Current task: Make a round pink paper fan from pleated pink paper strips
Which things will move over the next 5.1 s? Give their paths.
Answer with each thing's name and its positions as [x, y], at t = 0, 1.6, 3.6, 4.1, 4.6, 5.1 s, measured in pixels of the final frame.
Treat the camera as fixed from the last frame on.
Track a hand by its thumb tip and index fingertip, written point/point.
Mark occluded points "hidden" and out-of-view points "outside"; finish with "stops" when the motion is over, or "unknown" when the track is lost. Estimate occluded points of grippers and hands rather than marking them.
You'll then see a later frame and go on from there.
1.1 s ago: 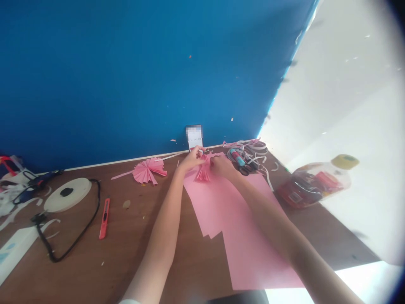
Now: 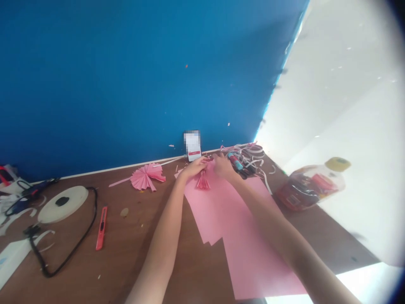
pleated pink paper bundle tied with a thin strip: [203, 176] [208, 169] [207, 168] [208, 169] [207, 167] [210, 174]
left hand: [208, 164]/[211, 160] [196, 162]/[202, 154] [206, 167]/[204, 169] [205, 163]/[205, 165] [208, 160]/[207, 162] [212, 158]/[212, 159]
right hand: [218, 164]/[212, 158] [216, 150]/[213, 158] [208, 171]/[207, 169] [218, 164]/[216, 162] [206, 168]/[208, 167] [204, 165]/[206, 169]

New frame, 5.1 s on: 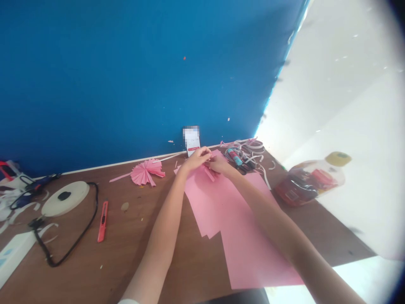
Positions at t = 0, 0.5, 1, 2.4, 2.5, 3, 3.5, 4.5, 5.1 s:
left hand: [211, 154]/[211, 156] [204, 169]/[200, 172] [204, 169]/[202, 168] [199, 152]/[200, 158] [194, 150]/[197, 155] [204, 160]/[204, 164] [212, 160]/[214, 159] [211, 161]/[209, 166] [211, 164]/[211, 167]
right hand: [203, 162]/[206, 165] [208, 166]/[210, 170] [208, 166]/[211, 170] [205, 161]/[205, 166] [206, 160]/[205, 165] [210, 153]/[208, 157] [210, 153]/[207, 156] [214, 149]/[212, 152] [210, 156]/[206, 151]

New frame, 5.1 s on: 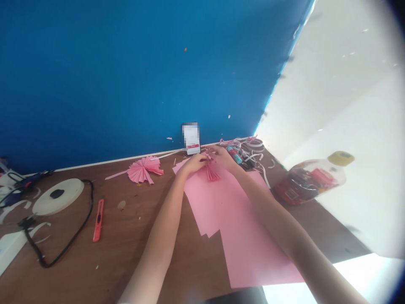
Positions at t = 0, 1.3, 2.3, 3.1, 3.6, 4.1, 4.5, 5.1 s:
pleated pink paper bundle tied with a thin strip: [211, 168] [207, 164] [208, 163] [206, 166] [204, 167] stops
left hand: [210, 162]/[211, 166] [206, 156]/[208, 158] [209, 155]/[210, 155] [208, 155]/[208, 156] [207, 156]/[207, 155] [203, 153]/[204, 151] [207, 150]/[207, 148] [207, 148]/[206, 144]
right hand: [210, 154]/[205, 149] [211, 157]/[208, 154] [207, 157]/[208, 159] [209, 160]/[209, 156] [208, 160]/[208, 156] [210, 162]/[208, 160] [215, 159]/[213, 155] [204, 158]/[203, 156]

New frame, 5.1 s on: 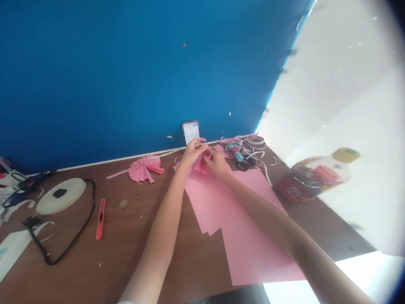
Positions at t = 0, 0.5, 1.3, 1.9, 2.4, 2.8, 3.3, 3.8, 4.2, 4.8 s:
pleated pink paper bundle tied with a thin strip: [202, 163] [205, 160] [222, 165] [214, 169] [214, 168] [212, 168] [209, 169] [208, 171] [207, 170] [212, 171]
left hand: [207, 146]/[207, 142] [204, 152]/[207, 146] [215, 168]/[221, 161] [210, 167]/[207, 165] [212, 165]/[211, 163] [211, 159]/[209, 165] [211, 159]/[209, 164] [209, 150]/[208, 155] [203, 157]/[205, 154] [207, 168]/[212, 162]
right hand: [205, 156]/[203, 154] [211, 150]/[210, 154] [217, 145]/[217, 151] [217, 147]/[215, 150] [218, 145]/[215, 147] [215, 145]/[213, 148] [210, 145]/[203, 155] [210, 161]/[205, 162] [211, 154]/[208, 158] [211, 152]/[210, 157]

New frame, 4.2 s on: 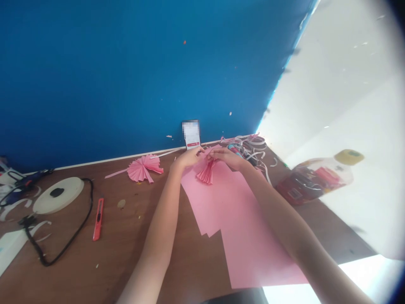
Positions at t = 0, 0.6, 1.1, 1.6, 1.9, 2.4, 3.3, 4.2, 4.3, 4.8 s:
pleated pink paper bundle tied with a thin strip: [207, 170] [212, 171] [214, 171] [214, 170] [214, 170] [213, 170] [204, 160] [216, 165] [216, 165] [220, 163]
left hand: [203, 157]/[205, 154] [207, 168]/[212, 162] [215, 166]/[214, 166] [215, 165]/[212, 167] [213, 162]/[212, 163] [205, 155]/[205, 157] unknown
right hand: [211, 154]/[208, 158] [211, 152]/[211, 157] [212, 152]/[210, 154] [221, 137]/[216, 132] [229, 133]/[225, 128] [216, 160]/[219, 162] [216, 147]/[216, 150] [216, 151]/[215, 154] [216, 152]/[215, 154] [218, 148]/[220, 150]

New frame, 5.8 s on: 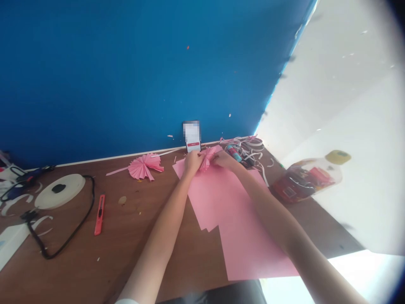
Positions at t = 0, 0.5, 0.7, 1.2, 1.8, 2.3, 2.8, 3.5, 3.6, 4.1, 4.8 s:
left hand: [205, 154]/[203, 158] [205, 160]/[202, 163] [204, 152]/[203, 159] [196, 145]/[198, 155] [204, 151]/[203, 159] [204, 153]/[202, 158] [200, 157]/[197, 162] [210, 156]/[207, 161] [208, 156]/[207, 160] stops
right hand: [213, 164]/[212, 163] [215, 170]/[212, 169] [213, 165]/[212, 165] [211, 160]/[210, 160] [211, 159]/[214, 163] [212, 156]/[215, 160] [218, 155]/[220, 159] [212, 159]/[215, 163] [213, 160]/[215, 164] [212, 164]/[215, 167] [210, 165]/[212, 166]

